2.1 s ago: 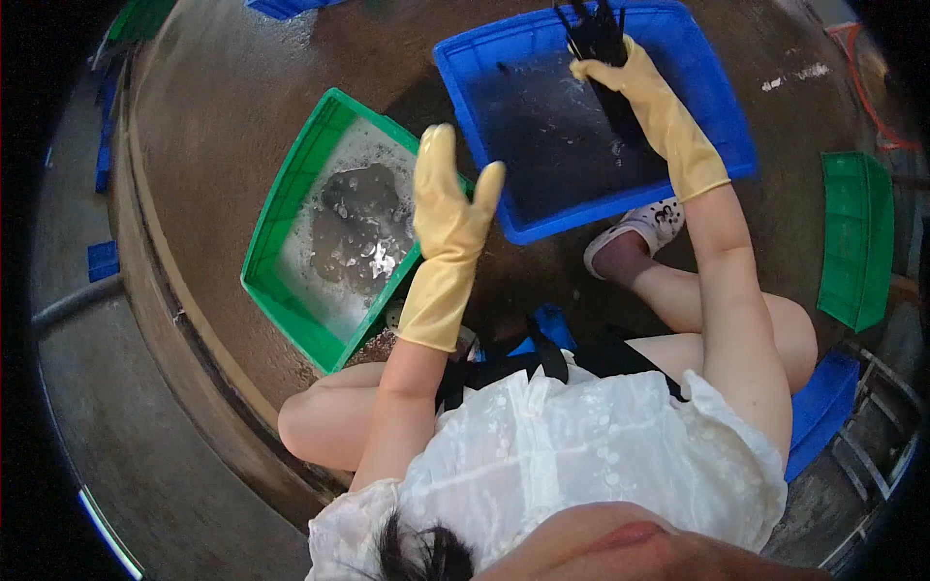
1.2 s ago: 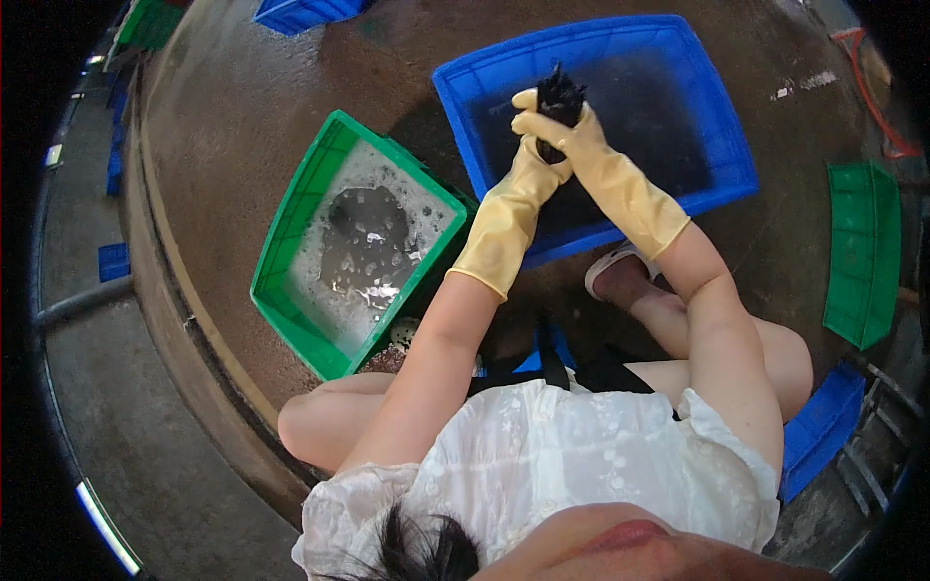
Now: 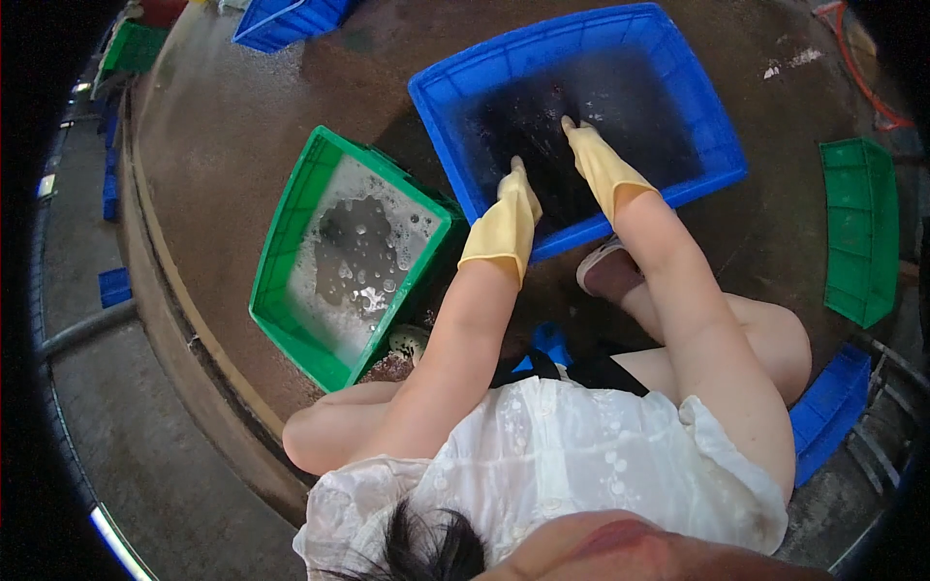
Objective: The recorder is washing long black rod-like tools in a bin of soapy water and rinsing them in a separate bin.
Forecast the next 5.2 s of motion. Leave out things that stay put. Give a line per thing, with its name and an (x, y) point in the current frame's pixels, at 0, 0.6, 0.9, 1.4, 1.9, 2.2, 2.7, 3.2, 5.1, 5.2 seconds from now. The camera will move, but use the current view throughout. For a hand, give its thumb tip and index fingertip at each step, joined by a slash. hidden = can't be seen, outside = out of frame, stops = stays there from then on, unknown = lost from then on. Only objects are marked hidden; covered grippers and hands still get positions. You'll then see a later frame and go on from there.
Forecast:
bundle of black chopsticks: (541, 153) (539, 158) (547, 178) (534, 246) (427, 221) (362, 227) (362, 227) hidden hidden hidden
bundle of black chopsticks: hidden hidden hidden hidden hidden hidden hidden hidden (527, 126) (507, 131)
left hand: (520, 160)/(527, 174) (540, 150)/(548, 173) (557, 223)/(530, 203) (518, 280)/(543, 264) (408, 244)/(424, 245) (347, 243)/(344, 247) (445, 249)/(423, 236) (442, 256)/(428, 246) stops
right hand: (557, 112)/(572, 124) (597, 137)/(551, 149) (532, 202)/(551, 192) (520, 253)/(549, 232) (397, 254)/(418, 224) (379, 195)/(387, 163) (633, 100)/(666, 91) (565, 119)/(596, 86) (510, 149)/(521, 130) (505, 148)/(519, 124)

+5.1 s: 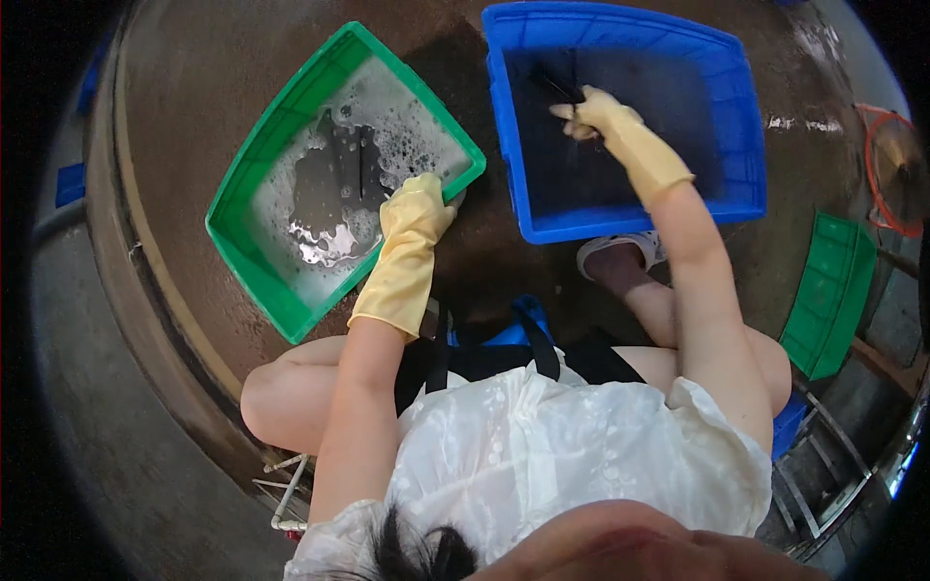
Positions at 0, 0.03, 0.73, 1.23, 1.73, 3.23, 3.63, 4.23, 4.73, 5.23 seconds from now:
bundle of black chopsticks: (570, 96) (545, 93) hidden hidden (599, 77) (319, 177) (339, 157) hidden hidden hidden
bundle of black chopsticks: hidden hidden hidden hidden hidden hidden hidden hidden (622, 107) (672, 85)
left hand: (448, 203)/(426, 191) (446, 204)/(425, 193) (452, 201)/(430, 193) (451, 201)/(429, 191) (449, 198)/(425, 191) (348, 190)/(342, 190) (407, 173)/(377, 158) (418, 174)/(404, 164) (416, 181)/(405, 173) (421, 172)/(410, 167)
right hand: (544, 112)/(557, 98) (536, 109)/(554, 90) (542, 119)/(560, 104) (554, 119)/(561, 107) (579, 87)/(566, 77) (622, 99)/(649, 106) (602, 109)/(645, 114) (580, 106)/(653, 114) (603, 111)/(629, 112) (663, 51)/(662, 48)

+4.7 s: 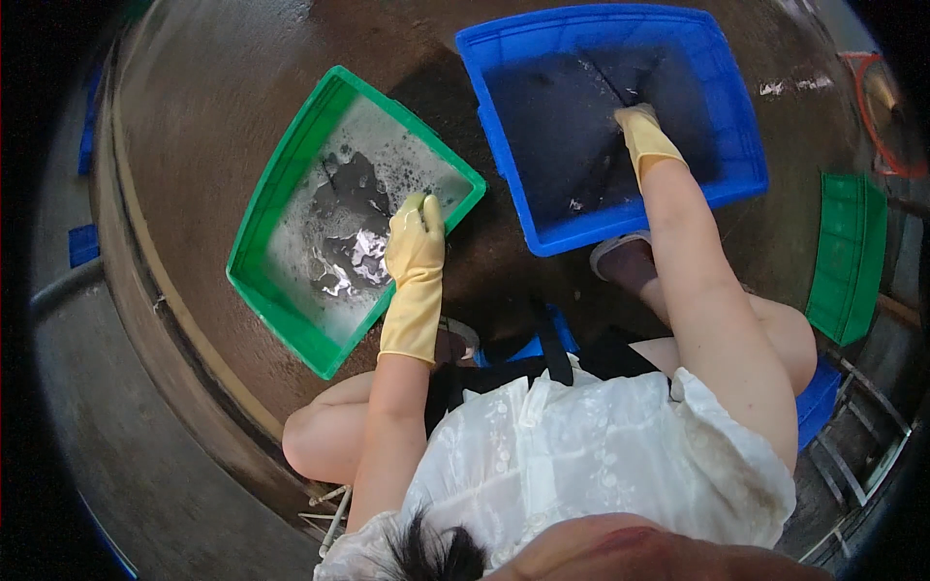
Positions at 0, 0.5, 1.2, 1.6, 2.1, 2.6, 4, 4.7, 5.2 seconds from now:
bundle of black chopsticks: (625, 109) (669, 85) (632, 98) (592, 123) (624, 99) (614, 96) hidden hidden hidden
left hand: (431, 202)/(420, 195) (435, 193)/(425, 189) (433, 193)/(427, 195) (433, 195)/(428, 197) (435, 192)/(432, 196) (434, 193)/(430, 196) (437, 199)/(435, 203) (436, 200)/(434, 209) (438, 197)/(441, 210)
right hand: (607, 116)/(632, 114) (652, 49)/(651, 46) (638, 50)/(627, 51) (612, 83)/(603, 83) (642, 57)/(631, 46) (590, 65)/(583, 65) (585, 98)/(577, 86) (586, 91)/(580, 77) (597, 88)/(581, 74)

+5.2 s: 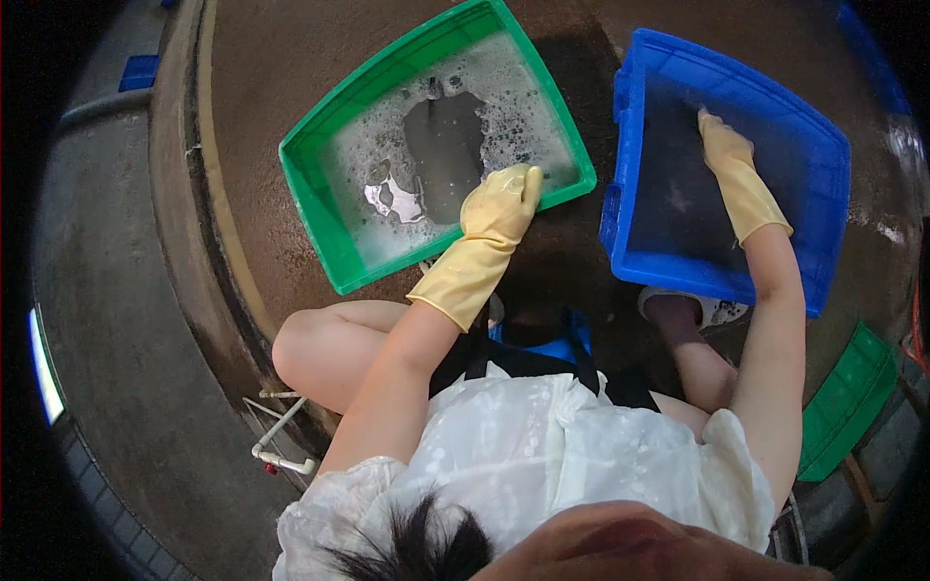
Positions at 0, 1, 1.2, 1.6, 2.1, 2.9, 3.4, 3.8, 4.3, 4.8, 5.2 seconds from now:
bundle of black chopsticks: hidden (796, 150) (772, 146) (793, 169) (513, 88) (433, 131) stops
bundle of black chopsticks: hidden hidden hidden hidden hidden hidden hidden (717, 236) (723, 238) (737, 237) (830, 185)
left hand: (536, 170)/(531, 183) (528, 167)/(522, 172) (533, 166)/(526, 173) (565, 175)/(532, 132) (530, 142)/(517, 122) (558, 203)/(547, 182) (554, 199)/(545, 182) (558, 194)/(547, 179) (554, 195)/(540, 181) stops
right hand: (716, 140)/(706, 118) (797, 108)/(799, 97) (765, 107)/(764, 102) (808, 92)/(801, 90) (647, 90)/(653, 68) (680, 144)/(685, 103) (712, 177)/(713, 165) (725, 261)/(730, 238) (726, 256)/(727, 230) (738, 252)/(733, 233) (803, 166)/(808, 155)

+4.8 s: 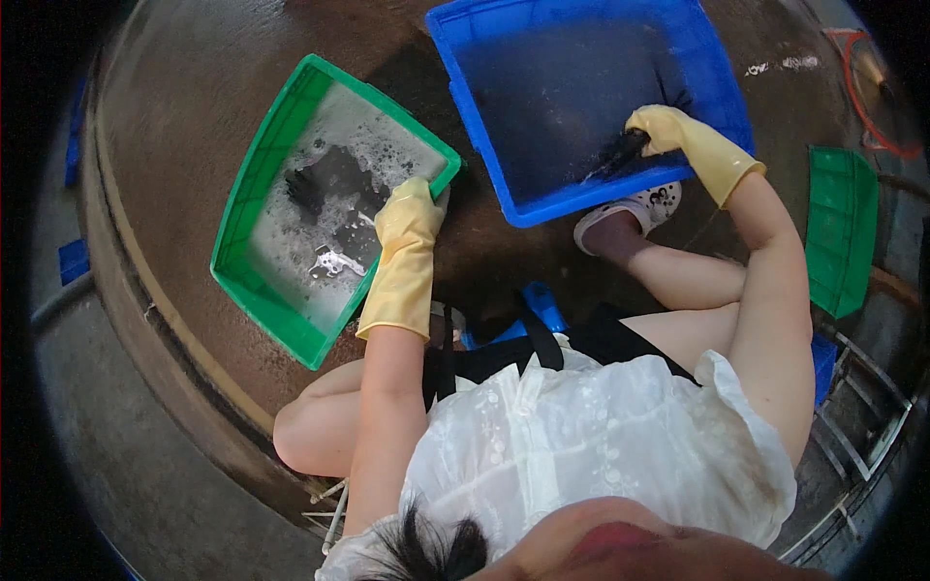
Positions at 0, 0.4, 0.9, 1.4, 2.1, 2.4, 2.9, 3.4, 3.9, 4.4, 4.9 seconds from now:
bundle of black chopsticks: (639, 137) (683, 29) (632, 37) (581, 42) (563, 107) (531, 109) (528, 103) (524, 114) (505, 115) (513, 106) (508, 106)
left hand: (444, 188)/(428, 187) (444, 188)/(425, 188) (445, 187)/(427, 187) (567, 147)/(516, 81) (584, 139)/(584, 149) (564, 129)/(569, 141) (545, 127)/(561, 135) (559, 122)/(567, 133) (531, 126)/(537, 133) (530, 131)/(537, 138) (526, 129)/(539, 141)
right hand: (648, 149)/(634, 135) (646, 30)/(644, 17) (621, 15)/(616, 8) outside (609, 54)/(608, 62) (535, 90)/(536, 116) (528, 82)/(518, 102) (529, 88)/(533, 105) (522, 100)/(528, 100) (528, 113)/(537, 113) (522, 112)/(520, 113)

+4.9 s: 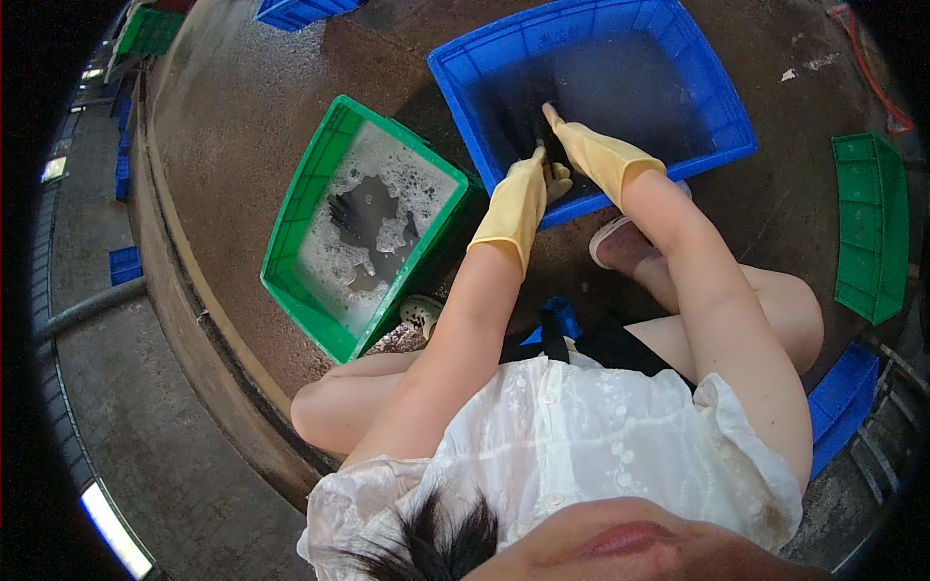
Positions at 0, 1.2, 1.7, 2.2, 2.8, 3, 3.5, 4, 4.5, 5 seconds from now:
bundle of black chopsticks: (520, 131) (348, 220) (350, 215) (350, 215) hidden hidden hidden hidden hidden hidden
bundle of black chopsticks: (548, 119) (624, 51) (596, 30) (546, 59) (378, 185) (378, 185) hidden hidden hidden hidden
bundle of black chopsticks: hidden hidden hidden hidden hidden hidden hidden (603, 129) (614, 109) (638, 89)
left hand: (540, 151)/(553, 161) (381, 207)/(386, 217) (431, 201)/(425, 201) (429, 207)/(427, 216) (439, 203)/(444, 220) (432, 209)/(436, 226) stops
right hand: (540, 135)/(539, 137) (648, 83)/(654, 81) (607, 51)/(618, 58) (527, 82)/(510, 91) (507, 71)/(511, 63) (627, 126)/(606, 80) (649, 156)/(609, 132) (624, 123)/(611, 118) (644, 121)/(644, 104) (671, 109)/(669, 100)

